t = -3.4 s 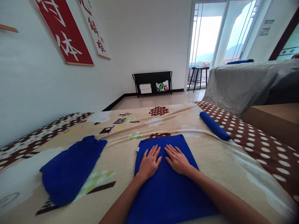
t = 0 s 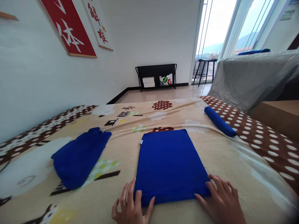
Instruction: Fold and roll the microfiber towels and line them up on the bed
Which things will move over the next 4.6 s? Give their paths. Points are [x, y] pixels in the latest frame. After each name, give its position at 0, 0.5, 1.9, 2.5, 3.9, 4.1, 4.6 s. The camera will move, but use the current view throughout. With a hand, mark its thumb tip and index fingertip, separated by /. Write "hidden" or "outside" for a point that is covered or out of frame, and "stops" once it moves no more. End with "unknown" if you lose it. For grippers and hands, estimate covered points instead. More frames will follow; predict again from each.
blue microfiber towel: [169, 166] [171, 168] [167, 161] [168, 160] stops
left hand: [149, 196]/[142, 195] [163, 210]/[172, 198] [145, 188]/[148, 181] [160, 196]/[165, 183] [149, 184]/[151, 169] [138, 187]/[143, 174] [136, 187]/[144, 181]
right hand: [201, 193]/[206, 186] [188, 210]/[175, 197] [199, 182]/[195, 175] [186, 192]/[177, 178] [193, 181]/[190, 164] [203, 183]/[197, 166] [206, 180]/[198, 174]

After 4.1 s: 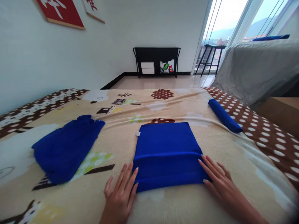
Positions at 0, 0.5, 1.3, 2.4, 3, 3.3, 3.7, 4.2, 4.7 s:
blue microfiber towel: [167, 156] [167, 154] [166, 147] [168, 147] [169, 156] [168, 157] stops
left hand: [134, 184]/[139, 171] [132, 185]/[141, 179] [153, 178]/[156, 162] [140, 171]/[146, 158] [133, 182]/[142, 177] [152, 181]/[164, 168] [136, 184]/[143, 169] [132, 177]/[137, 167] [140, 139]/[141, 139]
right hand: [205, 181]/[200, 164] [208, 177]/[199, 171] [191, 173]/[187, 157] [201, 165]/[197, 150] [207, 172]/[200, 171] [189, 176]/[177, 166] [197, 174]/[193, 160] [203, 163]/[196, 154] [188, 131]/[186, 130]

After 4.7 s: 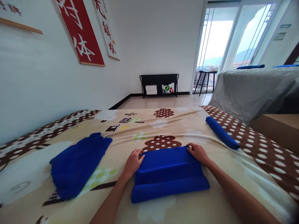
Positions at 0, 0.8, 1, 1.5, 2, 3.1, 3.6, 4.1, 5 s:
left hand: [144, 155]/[145, 154] [154, 152]/[155, 145] [164, 168]/[165, 152] [137, 179]/[144, 168] [137, 193]/[147, 184] [158, 178]/[155, 164] [157, 170]/[157, 157] [143, 186]/[149, 174] [157, 200]/[167, 179]
right hand: [188, 147]/[187, 146] [179, 151]/[176, 143] [172, 166]/[167, 151] [202, 171]/[194, 162] [203, 183]/[196, 181] [179, 175]/[176, 162] [178, 169]/[174, 156] [196, 179]/[188, 167] [189, 194]/[175, 179]

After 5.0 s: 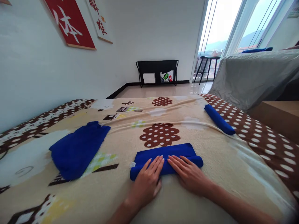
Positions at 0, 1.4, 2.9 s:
blue microfiber towel: [166, 161] [164, 153] [191, 177]
left hand: [154, 180]/[164, 162] [150, 161]/[150, 150] [181, 199]/[180, 178]
right hand: [184, 174]/[171, 162] [182, 157]/[180, 146] [199, 207]/[184, 181]

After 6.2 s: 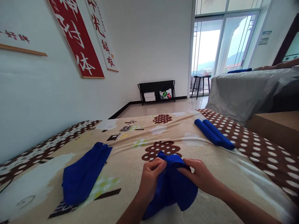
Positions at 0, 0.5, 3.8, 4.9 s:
blue microfiber towel: [171, 182] [168, 178] [174, 196] [164, 187]
left hand: [166, 161]/[166, 170] [163, 163]/[162, 171] [106, 174]/[108, 168] [113, 159]/[112, 160]
right hand: [177, 169]/[186, 174] [187, 160]/[189, 159] [228, 159]/[224, 156] [210, 146]/[209, 144]

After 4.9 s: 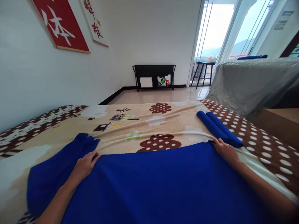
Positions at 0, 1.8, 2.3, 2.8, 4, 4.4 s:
blue microfiber towel: [161, 187] hidden [164, 201] [163, 204] [163, 198] [163, 198]

